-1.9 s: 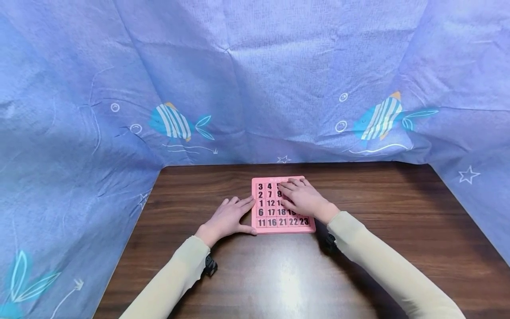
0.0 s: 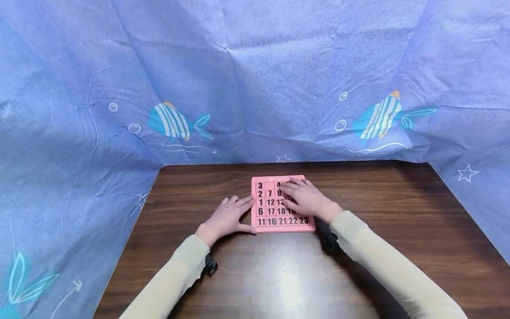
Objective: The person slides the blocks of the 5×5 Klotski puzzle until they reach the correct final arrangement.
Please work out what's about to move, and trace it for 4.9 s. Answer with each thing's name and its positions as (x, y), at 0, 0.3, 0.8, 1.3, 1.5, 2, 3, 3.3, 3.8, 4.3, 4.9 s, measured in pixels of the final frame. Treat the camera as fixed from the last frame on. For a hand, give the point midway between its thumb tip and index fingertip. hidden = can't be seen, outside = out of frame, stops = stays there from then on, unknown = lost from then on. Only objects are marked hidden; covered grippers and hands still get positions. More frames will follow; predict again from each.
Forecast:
right hand: (280, 195) (270, 195) (266, 196) (270, 199) (266, 203) (264, 194) (265, 202) (265, 216) (265, 210) (264, 226) (265, 219)

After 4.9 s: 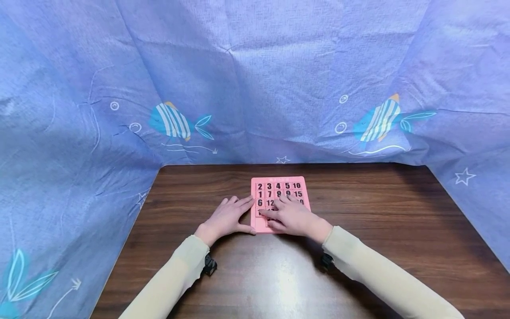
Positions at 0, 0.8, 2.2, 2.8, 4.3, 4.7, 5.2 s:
pink tile 22: hidden hidden (293, 222) (282, 222) stops
pink tile 24: hidden (301, 211) (301, 211) (301, 211) (302, 213) (303, 221) (303, 222)
right hand: (265, 220) (267, 232) (294, 230) (288, 232) (304, 222) (305, 226) (305, 211)

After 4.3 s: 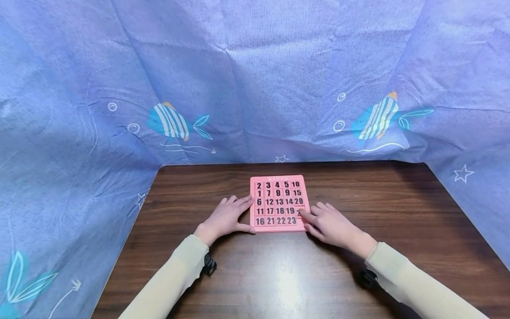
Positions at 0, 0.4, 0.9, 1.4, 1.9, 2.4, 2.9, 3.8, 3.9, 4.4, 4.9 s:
right hand: (303, 220) (304, 225) (304, 210) (305, 217) (302, 203) (305, 210) (300, 193) (289, 194) (290, 194) (293, 192) (282, 193)

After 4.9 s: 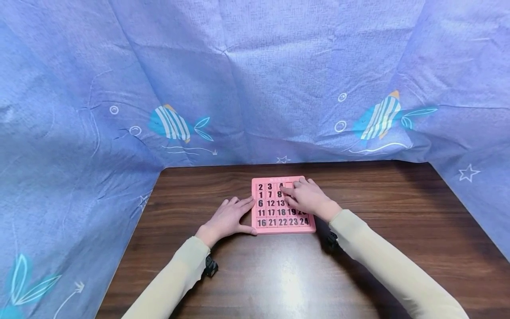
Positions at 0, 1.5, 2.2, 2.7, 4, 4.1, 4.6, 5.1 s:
right hand: (283, 194) (278, 192) (273, 194) (266, 195) (264, 209) (265, 212) (265, 203) (266, 220)

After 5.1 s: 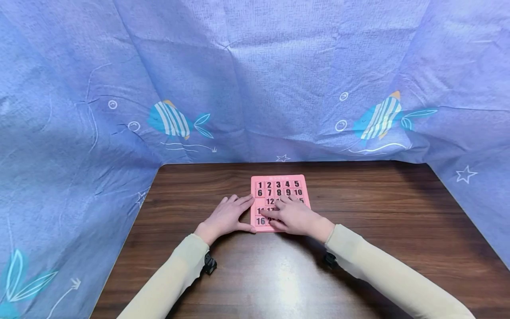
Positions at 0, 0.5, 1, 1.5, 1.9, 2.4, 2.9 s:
pink tile 16: (261, 222) (261, 222) (261, 215) stops
pink tile 22: (282, 221) (282, 221) (282, 221) (282, 221) (282, 221) (275, 220) (272, 221)
pink tile 23: hidden hidden hidden hidden (293, 220) (285, 220) (282, 221)
right hand: (265, 219) (265, 214) (266, 223) (279, 222) (300, 225) (289, 232) (299, 227)

